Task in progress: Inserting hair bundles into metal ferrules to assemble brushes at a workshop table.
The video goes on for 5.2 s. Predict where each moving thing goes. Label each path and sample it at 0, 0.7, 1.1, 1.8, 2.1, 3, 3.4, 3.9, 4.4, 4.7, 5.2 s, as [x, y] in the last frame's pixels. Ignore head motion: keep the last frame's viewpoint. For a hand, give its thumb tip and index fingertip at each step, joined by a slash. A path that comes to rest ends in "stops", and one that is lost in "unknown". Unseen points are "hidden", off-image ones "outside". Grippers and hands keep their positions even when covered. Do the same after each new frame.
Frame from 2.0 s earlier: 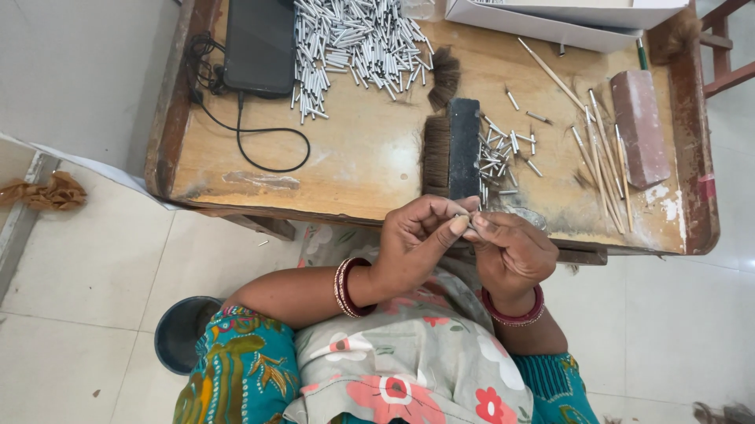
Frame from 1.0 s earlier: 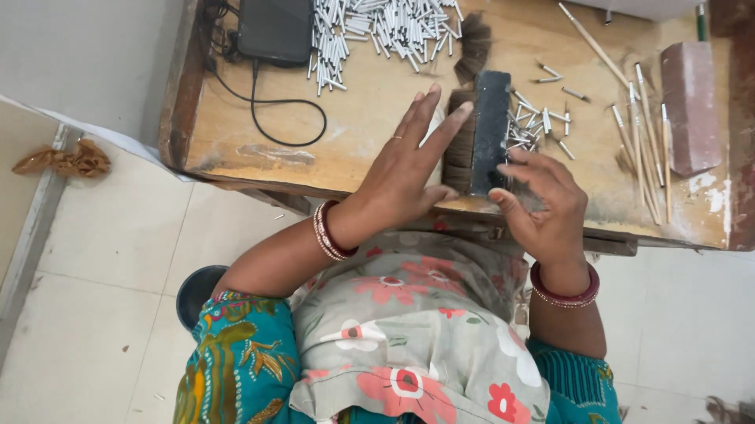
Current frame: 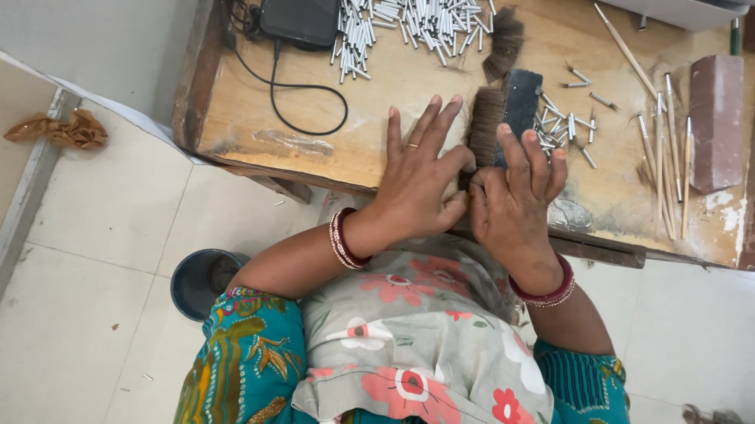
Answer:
silver metal ferrule: hidden hidden hidden hidden hidden [529, 191] [526, 204] [524, 209] [522, 217] [519, 212] hidden
small tuft of brown hair: hidden [519, 219] [510, 211] [509, 215] [543, 215] [539, 201] [537, 213] [533, 216] hidden hidden hidden
left hand: [461, 193]/[464, 166] [503, 205]/[491, 206] [496, 210]/[492, 208] [510, 208]/[497, 217] [410, 55]/[422, 51] [515, 182]/[520, 181] [508, 191]/[516, 188] [507, 204]/[514, 200] [513, 211]/[518, 210] [504, 213]/[513, 212] [494, 177]/[496, 118]
right hand: [476, 183]/[481, 181] [513, 211]/[524, 212] [526, 215]/[523, 212] [515, 210]/[518, 208] [564, 217]/[563, 209] [552, 213]/[549, 202] [544, 217]/[554, 210] [536, 209]/[547, 213] [524, 211]/[535, 214] [518, 215]/[529, 219] [548, 164]/[566, 159]

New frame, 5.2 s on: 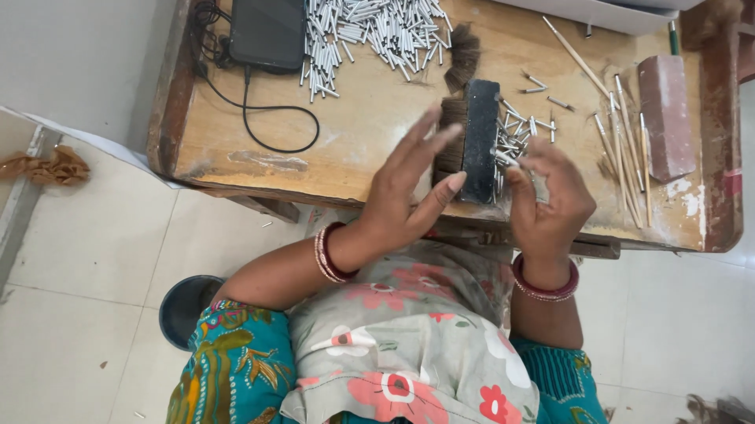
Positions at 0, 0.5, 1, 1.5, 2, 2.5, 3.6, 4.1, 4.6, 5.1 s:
silver metal ferrule: hidden hidden hidden hidden hidden hidden hidden [500, 191] [495, 204] [495, 208]
small tuft of brown hair: hidden hidden hidden [479, 190] [480, 200] [480, 202] [505, 191] [512, 199] [505, 213] [504, 216]
left hand: [458, 180]/[453, 125] [459, 190]/[442, 117] [430, 197]/[431, 162] [439, 195]/[436, 184] [474, 199]/[465, 202] [469, 200]/[463, 206] [366, 33]/[372, 26] [484, 180]/[490, 181] [478, 195]/[485, 192] [477, 202]/[485, 197]
right hand: [509, 164]/[525, 158] [468, 197]/[482, 182] [446, 184]/[450, 186] [471, 181]/[475, 178] [476, 206]/[487, 190] [481, 238]/[496, 193] [517, 192]/[525, 185] [521, 211]/[519, 200] [499, 209]/[516, 208] [496, 212]/[518, 212]

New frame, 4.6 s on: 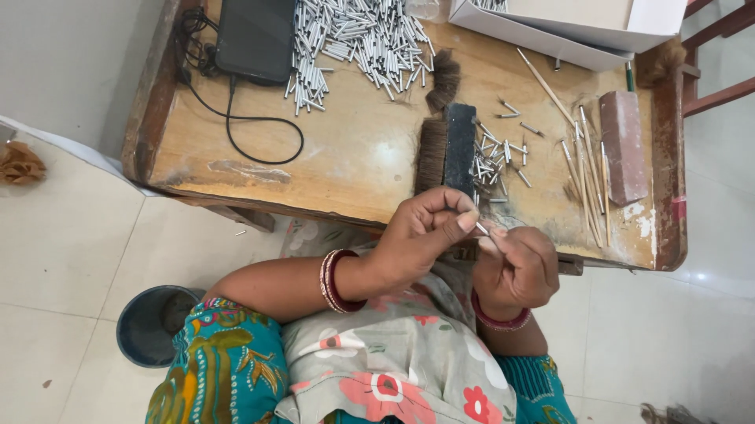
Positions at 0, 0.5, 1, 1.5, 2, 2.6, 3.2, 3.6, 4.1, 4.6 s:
left hand: [466, 219]/[472, 217] [465, 226]/[472, 222] [467, 232]/[477, 229] [460, 223]/[466, 208] [465, 218]/[448, 136] [586, 404]/[634, 378] [640, 376]/[678, 348] [668, 349]/[684, 313] [742, 403]/outside [455, 288]/[457, 255]
right hand: [486, 233]/[501, 233] [483, 236]/[503, 236] [485, 231]/[495, 234] [483, 220]/[487, 221] [460, 212]/[472, 199] [493, 182]/[521, 166] [473, 189]/[502, 171] [458, 202]/[485, 179] [484, 213]/[504, 191] [507, 212]/[529, 203]

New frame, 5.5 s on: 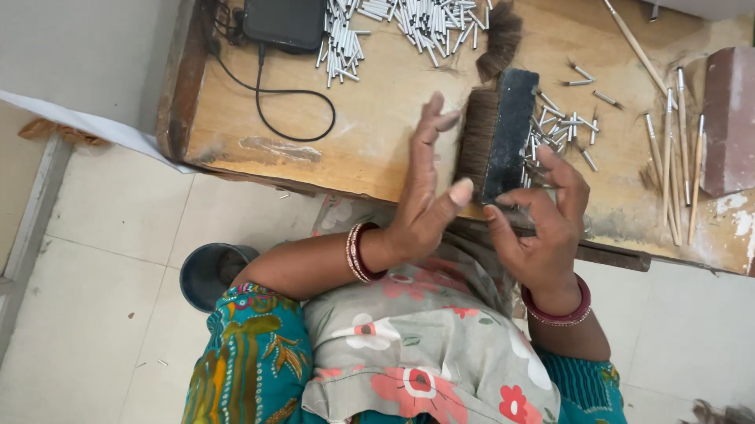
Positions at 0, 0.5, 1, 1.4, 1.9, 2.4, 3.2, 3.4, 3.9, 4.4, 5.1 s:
silver metal ferrule: hidden hidden hidden hidden hidden hidden [534, 206] [531, 212] [529, 222] [528, 231] [536, 151]
small tuft of brown hair: hidden hidden [517, 197] [509, 212] [508, 231] [528, 217] [544, 212] [543, 219] hidden hidden hidden
left hand: [467, 189]/[451, 119] [455, 202]/[461, 170] [462, 193]/[462, 175] [502, 213]/[493, 214] [498, 216]/[491, 218] [454, 139]/[456, 126] [518, 191]/[523, 187] [513, 198]/[521, 196] [512, 217]/[519, 210] [507, 221]/[511, 217] [490, 214]/[490, 117]
right hand: [493, 207]/[507, 197] [473, 187]/[479, 189] [510, 191]/[518, 185] [512, 219]/[521, 205] [496, 234]/[515, 195] [544, 226]/[548, 218] [554, 225]/[553, 212] [553, 230]/[552, 216] [529, 224]/[544, 223] [521, 231]/[546, 223] [561, 170]/[594, 151]

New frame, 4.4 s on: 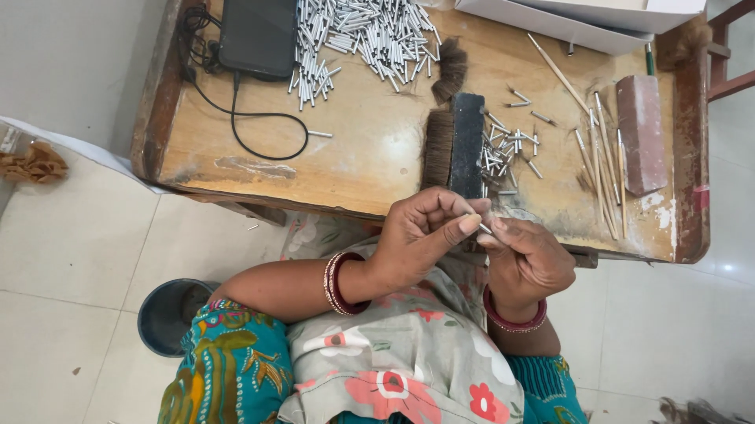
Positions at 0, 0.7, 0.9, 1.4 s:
silver metal ferrule: [485, 228] [486, 158] [486, 138] [486, 138]
left hand: [467, 224]/[470, 220] [451, 219]/[445, 131] [445, 201]/[453, 123] [404, 168]/[387, 130]
right hand: [480, 232]/[501, 223] [509, 176]/[534, 159] [466, 205]/[477, 187] [450, 201]/[457, 198]

